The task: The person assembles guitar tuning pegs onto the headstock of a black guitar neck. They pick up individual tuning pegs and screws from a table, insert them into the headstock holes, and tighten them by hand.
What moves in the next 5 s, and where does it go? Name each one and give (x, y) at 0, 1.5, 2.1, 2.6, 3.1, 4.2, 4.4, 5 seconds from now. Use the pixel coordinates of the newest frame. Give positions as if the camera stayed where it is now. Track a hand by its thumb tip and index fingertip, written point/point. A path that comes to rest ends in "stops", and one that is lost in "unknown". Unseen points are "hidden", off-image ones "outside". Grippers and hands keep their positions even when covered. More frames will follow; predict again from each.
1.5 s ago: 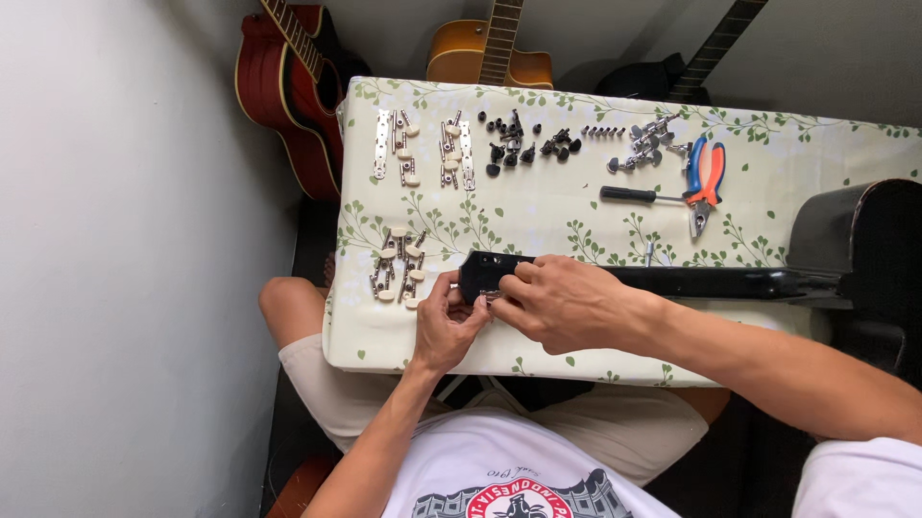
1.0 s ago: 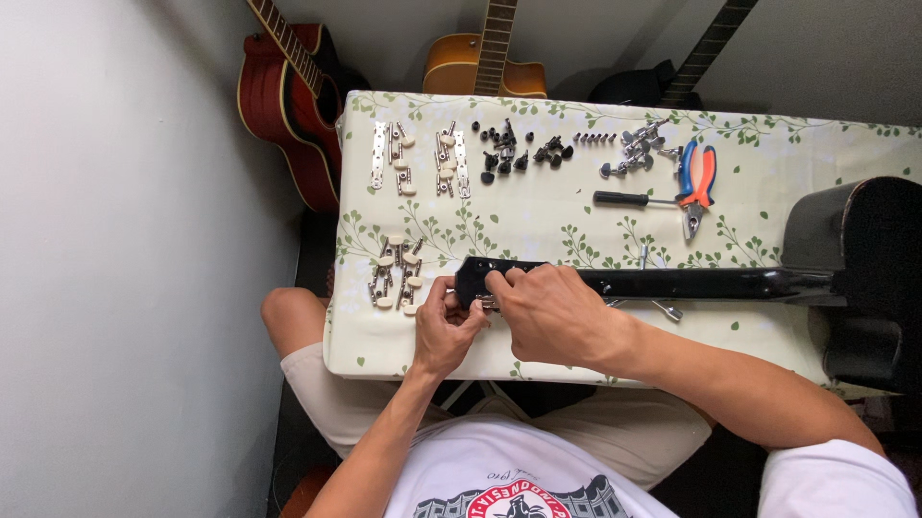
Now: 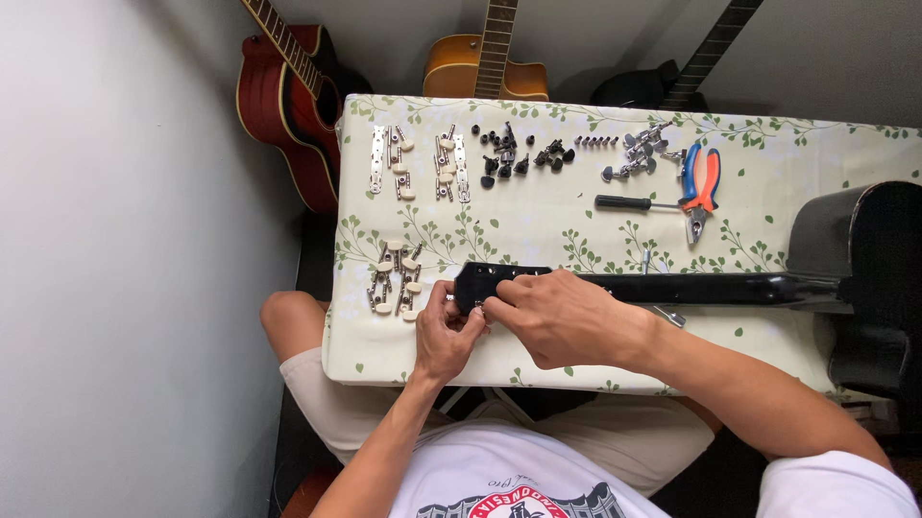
right hand: (530, 317)/(509, 315) (519, 325)/(511, 319) (522, 313)/(516, 313) (518, 315)/(516, 321) (507, 329)/(515, 327) (528, 327)/(516, 325) (524, 320)/(517, 322) (511, 326)/(512, 330)

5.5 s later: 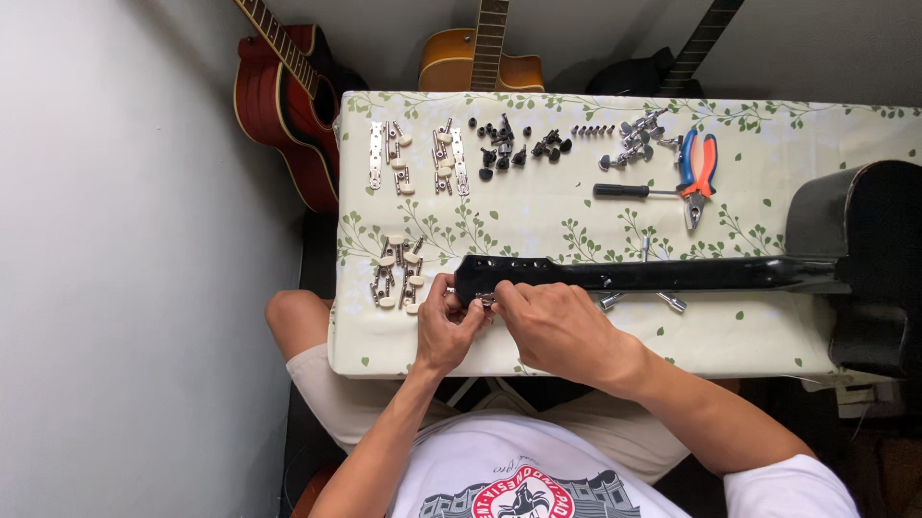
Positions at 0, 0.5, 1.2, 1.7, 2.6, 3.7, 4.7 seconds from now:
small thin screwdriver with red cap: hidden (578, 280) (579, 292) (575, 293) (546, 291) stops
right hand: (512, 311)/(518, 315) (589, 284)/(588, 277) (579, 293)/(583, 295) (573, 292)/(579, 298) (558, 297)/(566, 302) stops

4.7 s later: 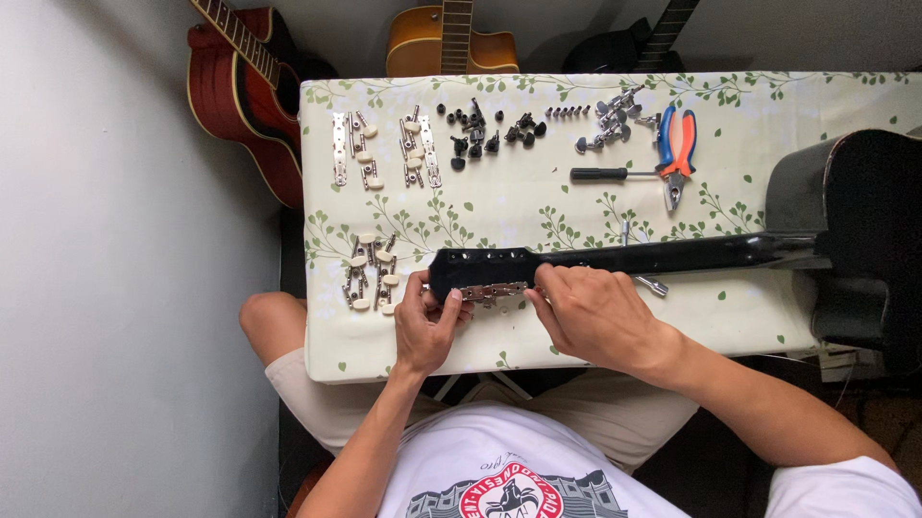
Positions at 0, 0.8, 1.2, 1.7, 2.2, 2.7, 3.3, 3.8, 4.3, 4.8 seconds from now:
left hand: (457, 293)/(449, 282) (455, 293)/(448, 282) (455, 297)/(444, 284) (507, 297)/(489, 286) (507, 287)/(509, 292) (505, 295)/(505, 301) (503, 296)/(503, 304) (503, 297)/(502, 302) (504, 295)/(502, 300) (510, 303)/(509, 308)
right hand: (537, 293)/(547, 294) (539, 292)/(554, 297) (538, 294)/(554, 294) (546, 295)/(544, 301) (550, 286)/(548, 296) (558, 302)/(543, 304) (536, 304)/(543, 305) (542, 301)/(549, 299) (534, 300)/(547, 300) (541, 306)/(548, 305)

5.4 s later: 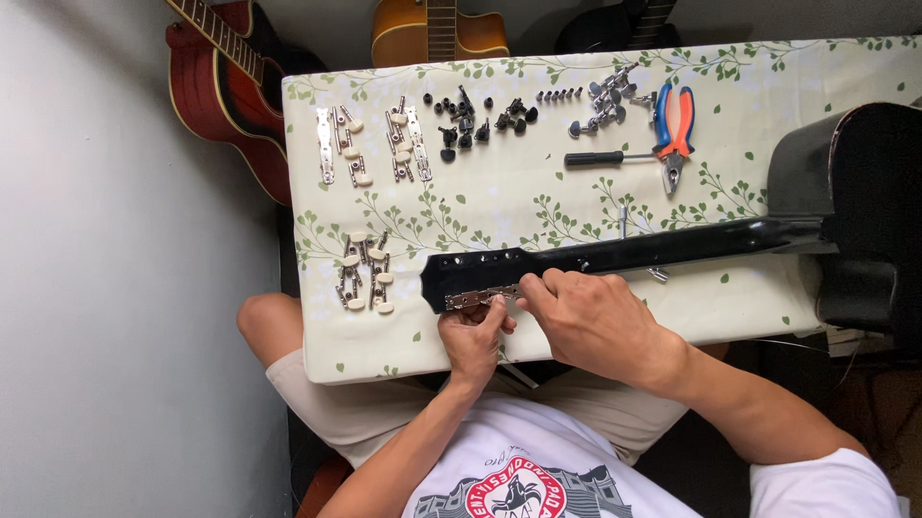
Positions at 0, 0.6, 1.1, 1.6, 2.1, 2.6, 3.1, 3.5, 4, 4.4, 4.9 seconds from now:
small thin screwdriver with red cap: (516, 296) (576, 287) (568, 291) (563, 292) (558, 293) (556, 289) (555, 291) (555, 289) (547, 291) (556, 294) (547, 293)
left hand: (504, 296)/(504, 300) (507, 292)/(507, 297) (507, 289)/(503, 295) (504, 290)/(500, 297) (503, 289)/(501, 298) (503, 291)/(501, 297) (502, 290)/(502, 295) (502, 289)/(502, 296) (503, 292)/(500, 297) (529, 295)/(505, 292) (531, 292)/(497, 291)
right hand: (528, 297)/(545, 303) (588, 291)/(581, 292) (576, 293)/(571, 297) (571, 296)/(568, 290) (571, 297)/(577, 298) (559, 296)/(572, 292) (556, 293)/(574, 291) (560, 293)/(576, 293) (557, 291)/(573, 293) (567, 297)/(578, 300) (574, 295)/(571, 299)

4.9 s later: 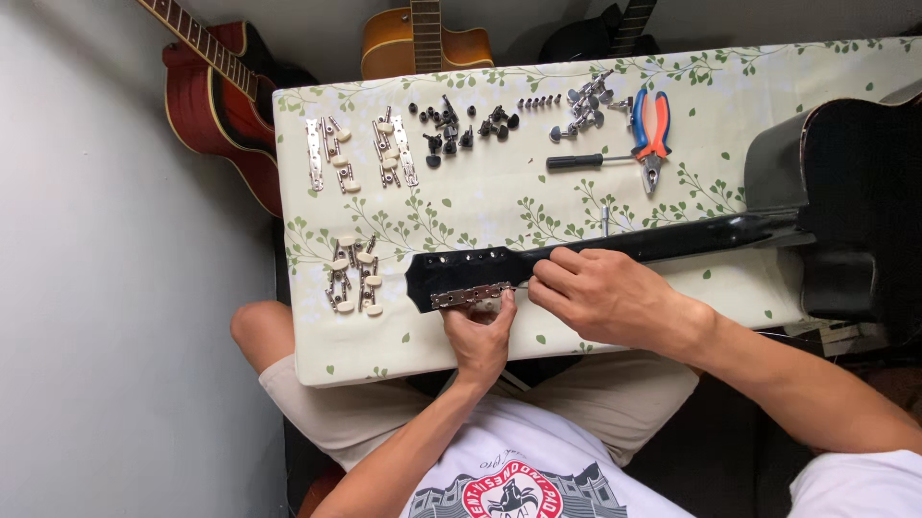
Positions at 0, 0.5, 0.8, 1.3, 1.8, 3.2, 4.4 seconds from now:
small thin screwdriver with red cap: (527, 286) (524, 287) (523, 288) (526, 290) (530, 285) (537, 285) (574, 282)
left hand: (516, 290)/(483, 291) (515, 289)/(483, 292) (512, 289)/(481, 292) (513, 289)/(480, 292) (511, 289)/(483, 292) (514, 289)/(482, 289) (407, 327)/(416, 330)

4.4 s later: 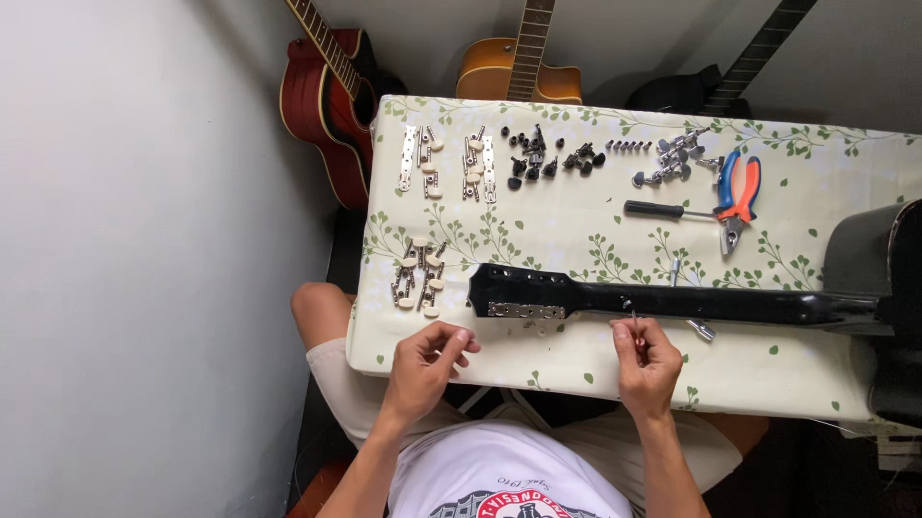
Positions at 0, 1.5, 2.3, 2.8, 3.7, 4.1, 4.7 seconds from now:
small thin screwdriver with red cap: (635, 328) (591, 339) (565, 300) (549, 273) (581, 345) (602, 344) (606, 345)
silver tuner mounting plate: (539, 328) (502, 335) (523, 296) (521, 271) (528, 275) stops
left hand: (467, 335)/(474, 340) (472, 348)/(470, 339) (513, 305)/(508, 285) (499, 279)/(503, 263) (512, 352)/(518, 346) (520, 348)/(523, 347) (523, 349)/(523, 348)
right hand: (622, 328)/(614, 326) (583, 337)/(573, 324) (549, 299)/(547, 291) (539, 284)/(542, 273) (565, 346)/(562, 337) (587, 344)/(583, 340) (591, 341)/(588, 337)

